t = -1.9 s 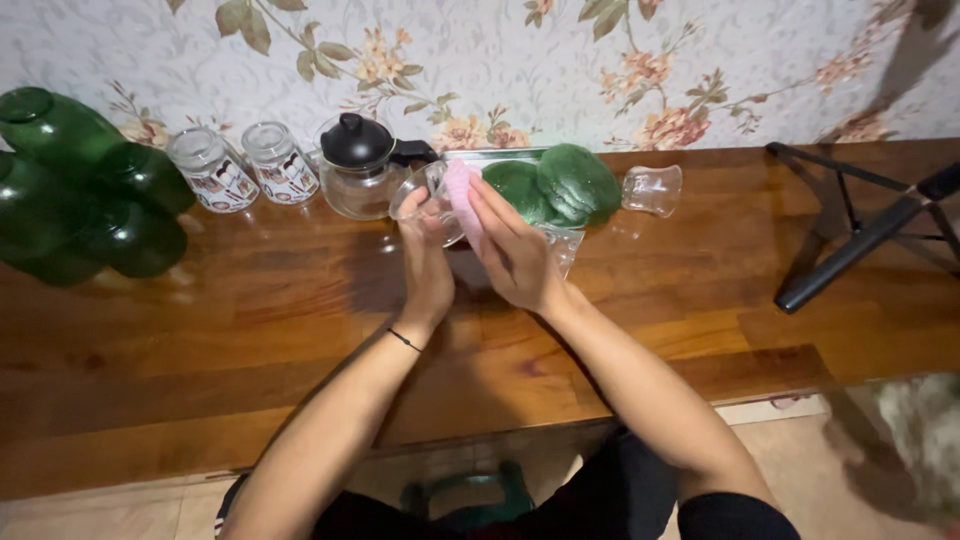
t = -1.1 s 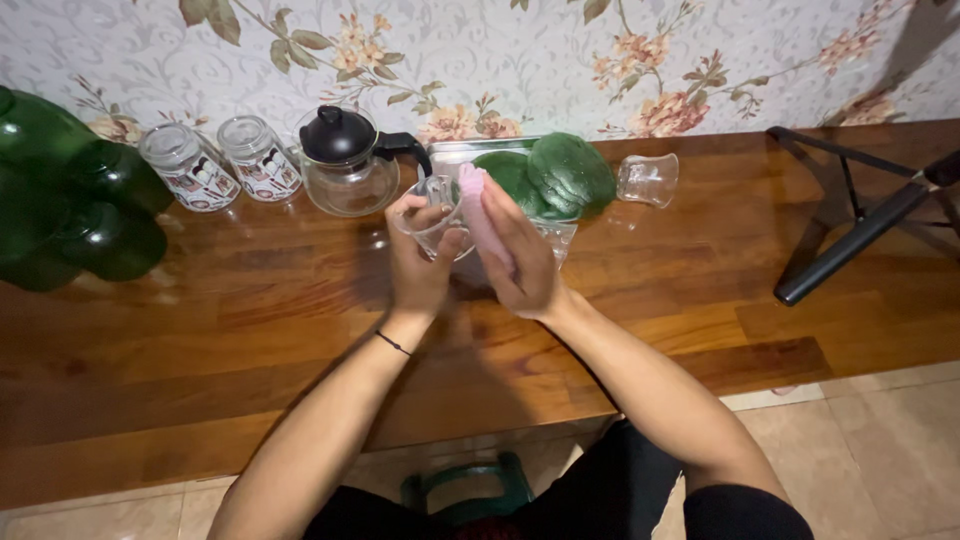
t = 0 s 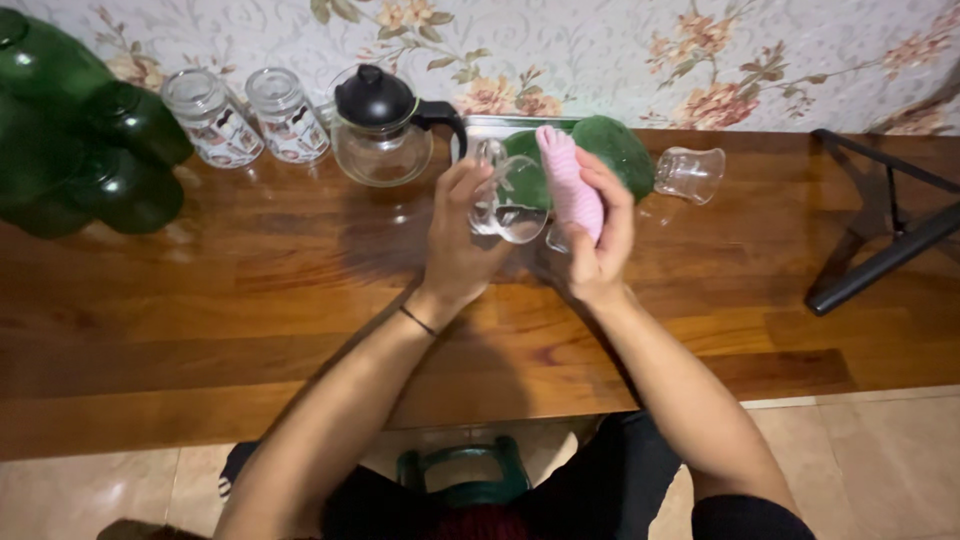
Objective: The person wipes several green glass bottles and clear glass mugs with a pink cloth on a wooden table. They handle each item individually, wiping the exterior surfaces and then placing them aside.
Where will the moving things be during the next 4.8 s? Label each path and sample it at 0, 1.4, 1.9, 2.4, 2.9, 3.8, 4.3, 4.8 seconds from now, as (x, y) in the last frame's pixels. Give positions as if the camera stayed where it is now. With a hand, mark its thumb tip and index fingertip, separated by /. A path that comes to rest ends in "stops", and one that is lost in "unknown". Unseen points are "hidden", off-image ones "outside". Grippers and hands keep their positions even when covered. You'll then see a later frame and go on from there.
clear glass mug: (504, 199) (502, 200) (471, 196) (463, 203) (469, 198) (481, 228) (471, 210) (484, 213)
pink cloth: (570, 186) (611, 172) (522, 203) (520, 224) (561, 185) (530, 223) (532, 233) (559, 219)
left hand: (529, 230)/(484, 166) (526, 232)/(485, 175) (477, 209)/(466, 159) (471, 202)/(436, 147) (471, 200)/(444, 160) (500, 244)/(469, 187) (473, 210)/(451, 176) (513, 233)/(474, 181)
right hand: (572, 221)/(576, 170) (643, 188)/(610, 147) (540, 252)/(539, 177) (528, 248)/(542, 177) (548, 214)/(568, 156) (528, 255)/(512, 180) (555, 204)/(531, 181) (580, 196)/(591, 180)

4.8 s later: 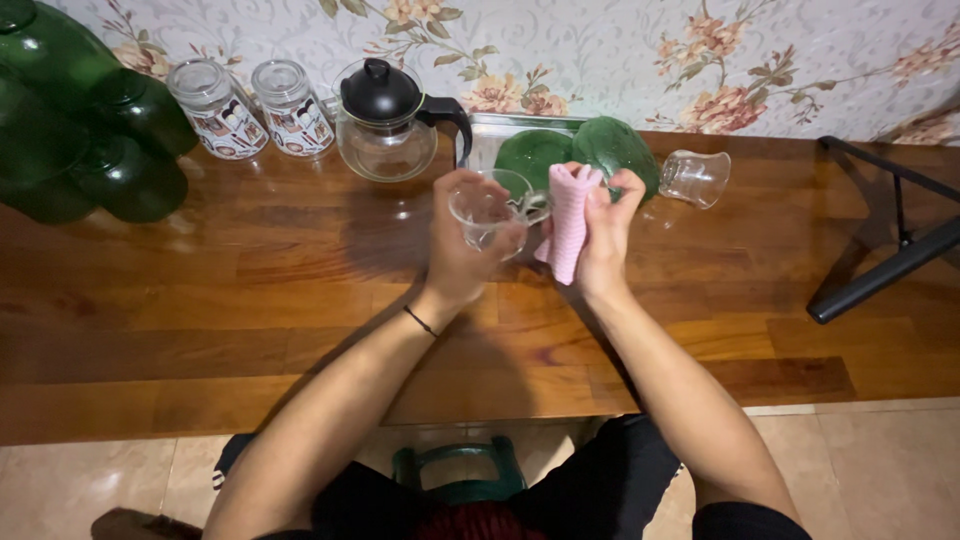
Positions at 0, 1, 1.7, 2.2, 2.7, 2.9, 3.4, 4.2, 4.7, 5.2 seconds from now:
clear glass mug: (492, 212) (474, 195) (477, 197) (468, 196) (466, 190) (474, 194) (482, 199) (465, 204) (480, 204) (487, 200)
pink cloth: (567, 219) (550, 195) (535, 225) (528, 219) (560, 185) (551, 187) (552, 194) (533, 207) (543, 209) (552, 195)
left hand: (521, 232)/(482, 178) (520, 223)/(452, 151) (514, 228)/(462, 155) (488, 210)/(451, 154) (475, 194)/(441, 148) (489, 198)/(453, 151) (502, 202)/(466, 155) (493, 208)/(449, 158) (516, 227)/(459, 160) (516, 231)/(468, 148)
right hand: (590, 197)/(600, 181) (547, 222)/(554, 168) (528, 237)/(525, 187) (526, 237)/(522, 184) (558, 221)/(568, 153) (549, 213)/(564, 153) (542, 218)/(555, 160) (529, 240)/(553, 173) (539, 226)/(552, 169) (551, 226)/(562, 160)

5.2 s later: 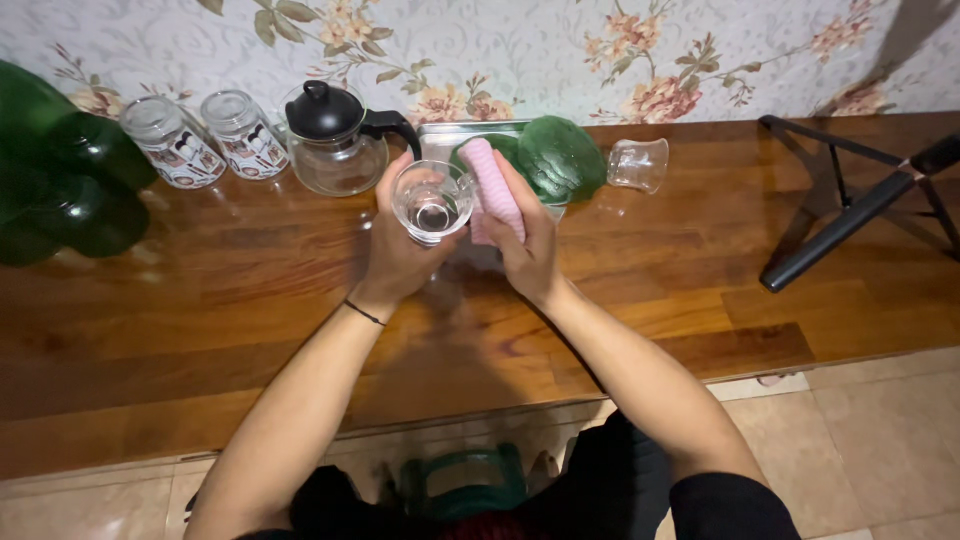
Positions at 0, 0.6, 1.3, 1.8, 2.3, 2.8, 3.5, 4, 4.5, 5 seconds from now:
clear glass mug: (432, 201) (445, 207) (425, 200) (417, 185) (422, 202) (414, 214) (405, 203) (399, 208) (406, 209) (408, 213)
pink cloth: (490, 191) (477, 214) (533, 165) (446, 223) (463, 192) (456, 227) (438, 223) (458, 228) (466, 225) (465, 232)
left hand: (464, 228)/(407, 153) (470, 226)/(446, 166) (447, 218)/(406, 162) (409, 197)/(375, 156) (431, 212)/(392, 170) (423, 223)/(395, 170) (402, 209)/(387, 170) (388, 224)/(369, 172) (401, 218)/(384, 171) (424, 225)/(390, 170)
right hand: (494, 219)/(496, 155) (500, 227)/(472, 189) (534, 204)/(522, 152) (480, 250)/(445, 207) (481, 228)/(465, 184) (483, 256)/(453, 211) (474, 252)/(435, 220) (463, 250)/(464, 186) (467, 245)/(467, 186) (469, 245)/(463, 192)

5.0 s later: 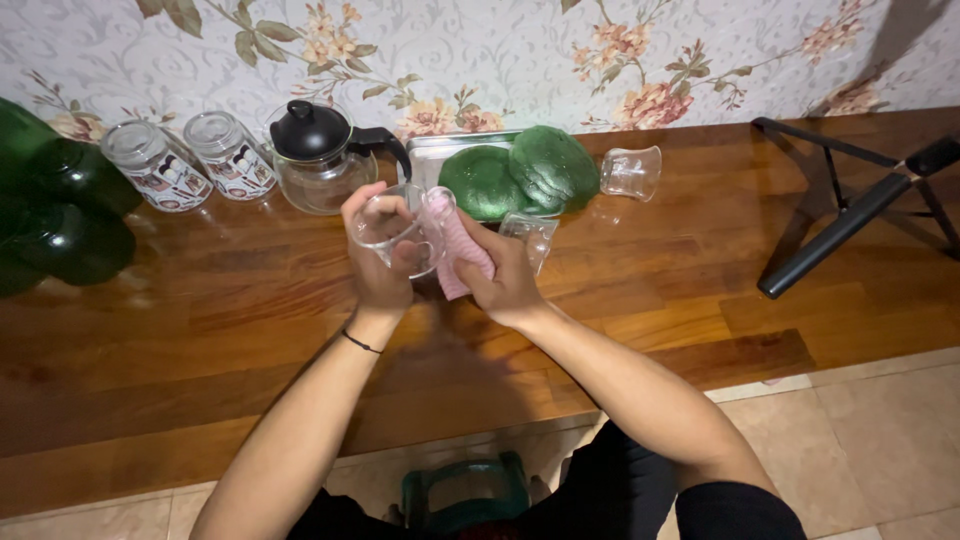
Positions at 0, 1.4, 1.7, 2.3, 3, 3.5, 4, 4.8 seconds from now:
clear glass mug: (399, 231) (428, 226) (454, 225) (351, 183) (434, 214) (465, 224) (397, 188) (402, 190)
pink cloth: (458, 247) (461, 213) (476, 258) (459, 254) (425, 329) stops
left hand: (415, 244)/(380, 189) (453, 245)/(432, 184) (453, 252)/(472, 209) (384, 194)/(323, 159) (444, 241)/(389, 176) (467, 252)/(432, 194) (433, 208)/(384, 165) (435, 208)/(379, 163)
right hand: (462, 261)/(454, 208) (485, 258)/(440, 216) (489, 271)/(454, 253) (488, 263)/(445, 226) (446, 270)/(473, 189) (465, 255)/(479, 186) (584, 220)/(580, 131) (590, 187)/(570, 139)

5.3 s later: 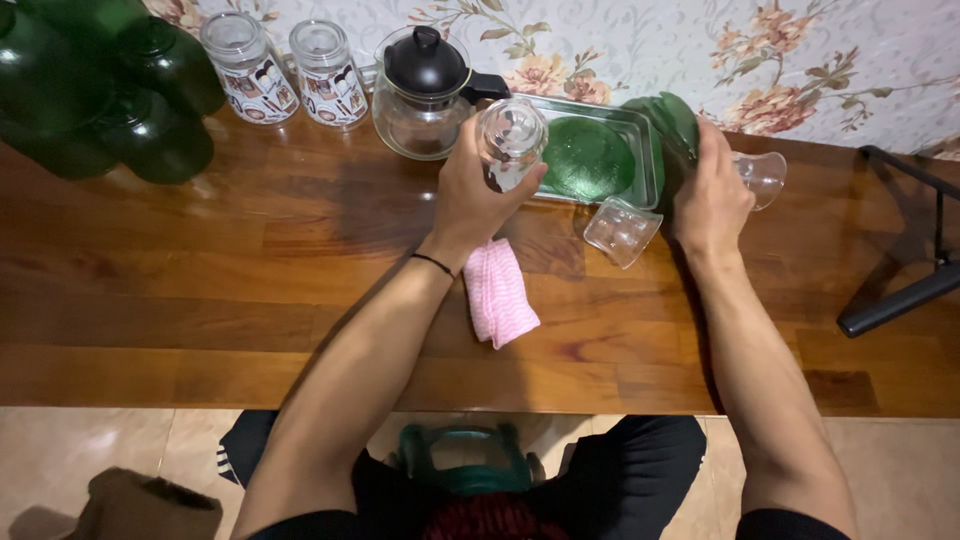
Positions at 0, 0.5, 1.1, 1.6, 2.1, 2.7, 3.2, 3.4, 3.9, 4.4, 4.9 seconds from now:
clear glass mug: (510, 141) (511, 141) (514, 141) (512, 144) (514, 143) (497, 134) (486, 125) (485, 124) (480, 119) (470, 116) (475, 126)
round green dish: (670, 129) (750, 210) (702, 262) (699, 267) (702, 266) (694, 269) stops
round green dish: (585, 159) (585, 159) (585, 159) (585, 159) (585, 159) (585, 159) (585, 159) (579, 152) (565, 141) (679, 162) (761, 255)
left hand: (543, 167)/(496, 113) (541, 168)/(494, 109) (546, 169)/(505, 117) (544, 172)/(505, 120) (545, 172)/(505, 124) (533, 155)/(482, 109) (521, 149)/(478, 105) (519, 148)/(471, 98) (517, 142)/(471, 100) (508, 134)/(461, 99) (513, 146)/(470, 107)
right hand: (699, 166)/(707, 118) (791, 247)/(793, 207) (726, 306)/(693, 252) (729, 330)/(690, 244) (729, 331)/(691, 244) (693, 289)/(709, 174) (536, 178)/(558, 123) (541, 165)/(557, 117) (601, 126)/(582, 65) (736, 198)/(712, 162) (794, 285)/(781, 246)

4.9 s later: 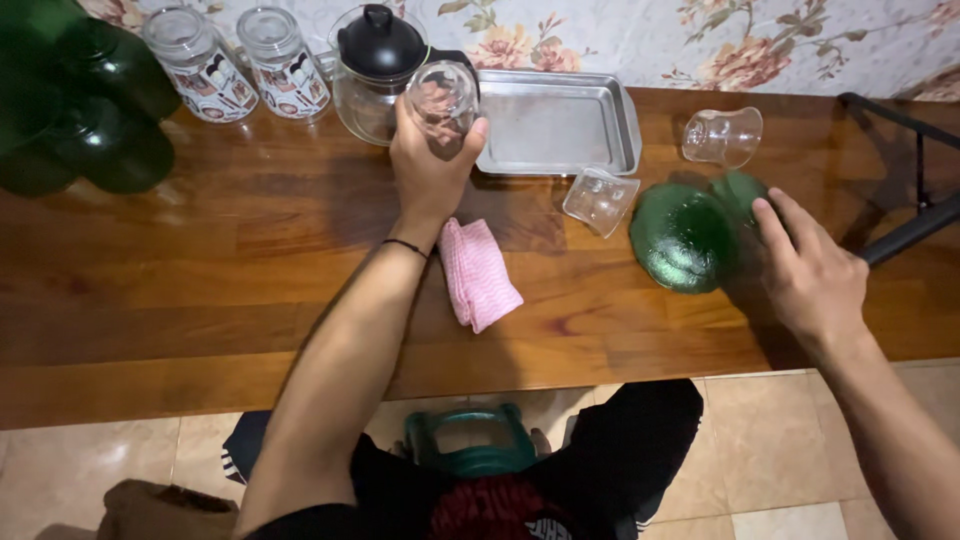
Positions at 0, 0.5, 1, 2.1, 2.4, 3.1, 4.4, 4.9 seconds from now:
clear glass mug: (442, 105) (444, 108) (446, 107) (520, 141) (544, 100) (521, 88) hidden (498, 93)
round green dish: (744, 213) (759, 216) (770, 214) stops
clear glass mug: (600, 201) (600, 201) (600, 201) (600, 201) (600, 201) (600, 201) (531, 126) (434, 99)
left hand: (484, 123)/(435, 86) (486, 128)/(440, 92) (486, 123)/(439, 90) (525, 168)/(496, 95) (499, 133)/(462, 81) (487, 136)/(479, 108) (535, 189)/(494, 97) (457, 129)/(400, 63)
right hand: (779, 241)/(764, 202) (770, 242)/(752, 191) (772, 267)/(762, 178) (496, 172)/(512, 92) (549, 135)/(529, 62) (531, 116)/(518, 38) (516, 151)/(555, 87) (485, 215)/(512, 202)

